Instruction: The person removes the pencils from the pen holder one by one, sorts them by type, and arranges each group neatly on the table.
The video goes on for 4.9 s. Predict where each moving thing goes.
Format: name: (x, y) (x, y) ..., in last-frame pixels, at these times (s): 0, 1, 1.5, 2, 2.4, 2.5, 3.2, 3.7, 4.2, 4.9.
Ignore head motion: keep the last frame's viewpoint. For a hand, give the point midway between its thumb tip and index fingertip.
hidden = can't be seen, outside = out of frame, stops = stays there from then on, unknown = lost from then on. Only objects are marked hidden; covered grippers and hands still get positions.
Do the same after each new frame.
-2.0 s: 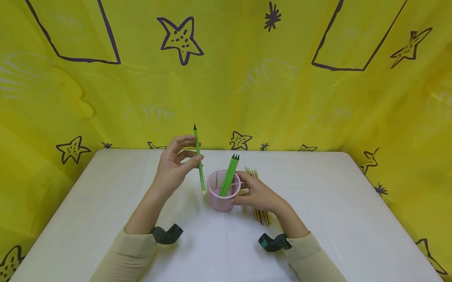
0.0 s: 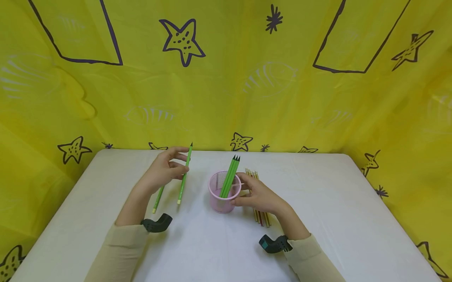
green pencil: (185, 174) (175, 181) (173, 185) (171, 188) stops
left hand: (192, 159) (182, 166) (180, 170) (178, 175) (173, 173) (173, 173) (187, 165) (200, 160) (216, 167) (230, 185)

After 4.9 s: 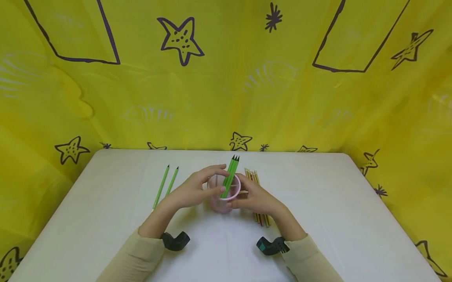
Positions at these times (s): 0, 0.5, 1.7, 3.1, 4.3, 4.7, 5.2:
green pencil: (227, 176) (229, 177) (214, 176) (186, 153) (180, 156) (179, 156) (177, 160)
left hand: (229, 185) (236, 189) (220, 179) (190, 150) (183, 144) stops

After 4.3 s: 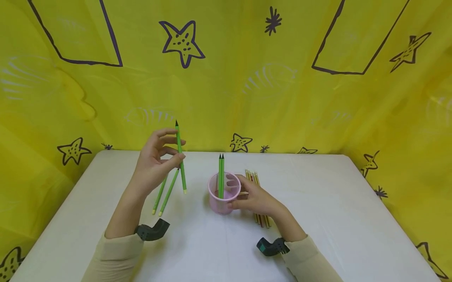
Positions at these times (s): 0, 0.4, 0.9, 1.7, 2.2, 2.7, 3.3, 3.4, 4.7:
green pencil: (181, 157) (179, 157) (178, 160) (179, 167) (179, 173) (179, 181) (179, 185) (180, 186) (169, 188)
left hand: (183, 145) (182, 144) (181, 147) (184, 154) (186, 160) (187, 166) (188, 172) (189, 173) (177, 174)

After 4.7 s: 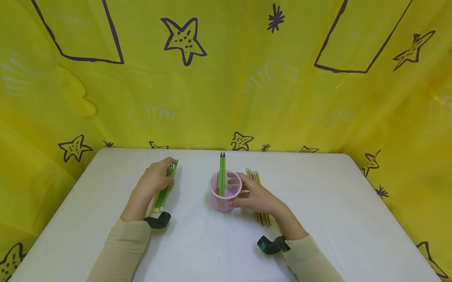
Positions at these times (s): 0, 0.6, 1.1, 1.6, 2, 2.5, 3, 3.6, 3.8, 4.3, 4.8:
green pencil: (170, 186) (171, 189) (174, 176) stops
green pencil: (221, 174) (221, 174) (221, 174) (221, 174) (221, 174) (221, 174) (221, 174) (219, 173) (218, 172) (212, 167) (206, 160)
left hand: (178, 172) (178, 175) (180, 171) (198, 164) (209, 165) (221, 176) (224, 178) (224, 177) (223, 174) (216, 166) (207, 159)

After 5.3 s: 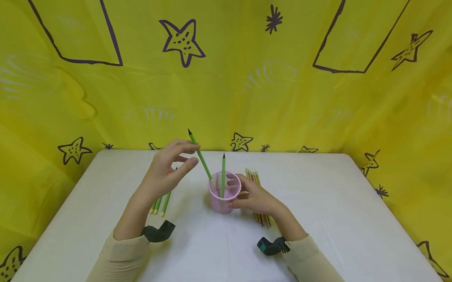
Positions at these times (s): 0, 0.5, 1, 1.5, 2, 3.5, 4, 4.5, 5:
green pencil: (200, 155) (195, 153) (190, 154) (191, 158) (191, 160) (186, 163) (186, 167) (186, 170) (187, 174)
left hand: (201, 156) (197, 154) (194, 154) (191, 158) (192, 153) (189, 154) (190, 157) (191, 159) (192, 162)

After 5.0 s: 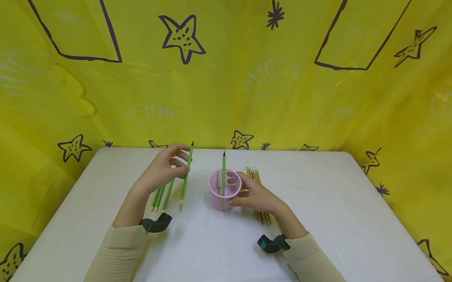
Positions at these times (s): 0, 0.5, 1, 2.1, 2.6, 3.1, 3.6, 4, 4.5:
green pencil: (187, 172) (186, 177) (183, 180) (177, 190) (172, 188) (168, 199) stops
left hand: (192, 160) (193, 163) (191, 167) (183, 181) (176, 172) (186, 167) (205, 167) (215, 173) (230, 180)

